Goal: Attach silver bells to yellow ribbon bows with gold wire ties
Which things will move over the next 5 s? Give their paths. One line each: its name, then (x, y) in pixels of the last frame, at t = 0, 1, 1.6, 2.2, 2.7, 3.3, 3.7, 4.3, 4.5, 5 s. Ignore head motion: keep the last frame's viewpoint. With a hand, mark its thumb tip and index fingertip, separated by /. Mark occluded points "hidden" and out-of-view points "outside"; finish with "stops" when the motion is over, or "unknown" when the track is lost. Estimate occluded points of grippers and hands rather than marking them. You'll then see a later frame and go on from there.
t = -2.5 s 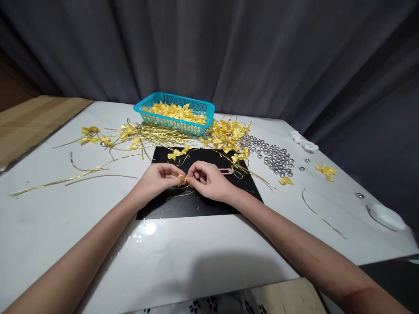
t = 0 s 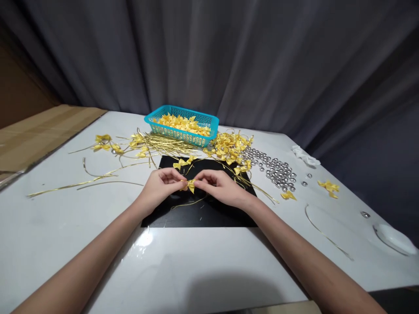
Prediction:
yellow ribbon bow: (191, 186) (189, 188) (159, 154) (165, 161) (178, 166) (179, 166) (196, 177) (203, 186) stops
gold wire tie: (190, 203) (203, 185) (181, 182) (202, 201) (178, 213) (205, 174) (199, 199) stops
left hand: (190, 184)/(185, 182) (187, 190)/(184, 187) (153, 152)/(150, 154) (161, 158)/(157, 158) (173, 165)/(169, 166) (174, 166)/(170, 167) (193, 176)/(187, 176) (199, 185)/(192, 185) stops
right hand: (192, 183)/(194, 187) (211, 159)/(217, 169) (197, 197)/(199, 212) (252, 244)/(247, 258) (198, 196)/(190, 195) (240, 167)/(237, 171) (209, 192)/(203, 193) (210, 195)/(209, 202) stops

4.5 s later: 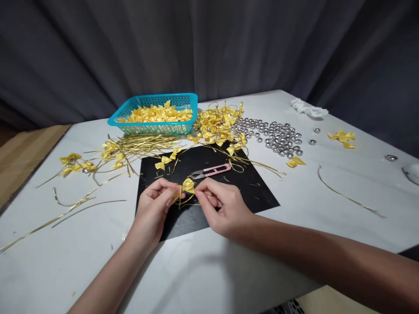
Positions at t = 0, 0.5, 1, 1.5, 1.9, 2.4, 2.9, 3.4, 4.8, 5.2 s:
yellow ribbon bow: (187, 186) (188, 187) (186, 190) (187, 190) (186, 189) (186, 189) (185, 190) (185, 190) (184, 192) (182, 194)
gold wire tie: (187, 202) (187, 203) (186, 204) (187, 204) (187, 205) (186, 206) (186, 206) (186, 209) (189, 213) (189, 214)
left hand: (183, 188)/(175, 189) (183, 188)/(173, 189) (182, 190)/(174, 191) (182, 189)/(174, 190) (181, 188)/(173, 189) (183, 189)/(174, 189) (181, 189)/(173, 190) (181, 191)/(173, 189) (176, 193)/(174, 190) (177, 196)/(174, 192)
right hand: (198, 194)/(199, 202) (200, 195)/(200, 203) (198, 195)/(194, 203) (198, 194)/(196, 202) (195, 193)/(192, 199) (194, 193)/(191, 199) (194, 192)/(190, 199) (194, 194)/(194, 201) (197, 195)/(194, 205) (198, 195)/(190, 205)

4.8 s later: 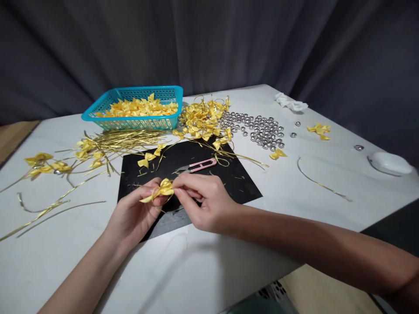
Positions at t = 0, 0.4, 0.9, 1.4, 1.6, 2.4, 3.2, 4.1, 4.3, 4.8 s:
left hand: (157, 190)/(154, 187) (158, 193)/(154, 188) (159, 197)/(151, 190) (163, 195)/(154, 191) (165, 195)/(160, 190) (165, 193)/(158, 189) (168, 190)/(149, 192) (163, 186)/(144, 193) (163, 188)/(144, 194) (166, 189)/(146, 195)
right hand: (178, 190)/(174, 201) (179, 190)/(170, 201) (181, 194)/(170, 204) (180, 191)/(172, 203) (182, 194)/(171, 202) (181, 194)/(168, 195) (177, 193)/(170, 194) (180, 198)/(164, 187) (181, 198)/(165, 186) (180, 196)/(169, 193)

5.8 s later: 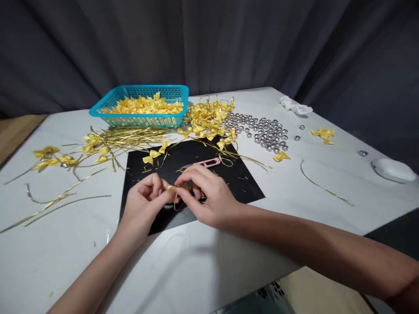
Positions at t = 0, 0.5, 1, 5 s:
gold wire tie: (176, 204) (178, 202) (181, 202) (249, 161)

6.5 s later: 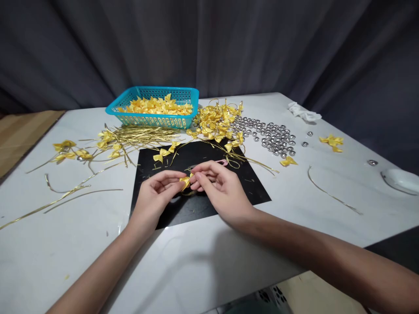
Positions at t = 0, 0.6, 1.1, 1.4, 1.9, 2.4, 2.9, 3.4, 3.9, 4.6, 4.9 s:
left hand: (189, 181)/(185, 177) (192, 186)/(178, 183) (190, 182)/(180, 179) (189, 182)/(177, 179) (185, 180)/(176, 176) (191, 184)/(178, 178) (193, 187)/(177, 179) (195, 187)/(178, 179) (195, 187)/(178, 179) (192, 186)/(176, 179) (191, 185)/(175, 182)
right hand: (195, 174)/(191, 174) (193, 179)/(187, 181) (194, 179)/(190, 181) (195, 179)/(189, 183) (199, 179)/(191, 185) (200, 180)/(192, 185) (201, 183)/(193, 188) (202, 182)/(194, 186) (201, 183)/(193, 187) (197, 181)/(192, 184) (194, 188)/(193, 191)

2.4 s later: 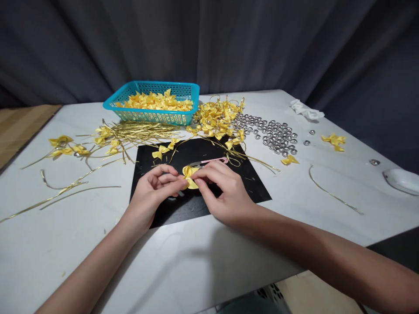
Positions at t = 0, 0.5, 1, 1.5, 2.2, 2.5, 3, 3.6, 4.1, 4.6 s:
left hand: (190, 182)/(177, 175) (192, 185)/(176, 176) (194, 185)/(177, 176) (194, 185)/(177, 176) (191, 184)/(175, 177) (190, 183)/(174, 180) (184, 178)/(170, 176) (183, 177)/(172, 177) (185, 179)/(171, 179) (186, 180)/(170, 181)
right hand: (199, 178)/(192, 183) (200, 181)/(192, 186) (202, 180)/(194, 184) (201, 180)/(192, 184) (197, 178)/(191, 182) (194, 186)/(193, 189) (192, 181)/(190, 184) (192, 182)/(190, 184) (193, 185)/(190, 188) (194, 185)/(192, 189)

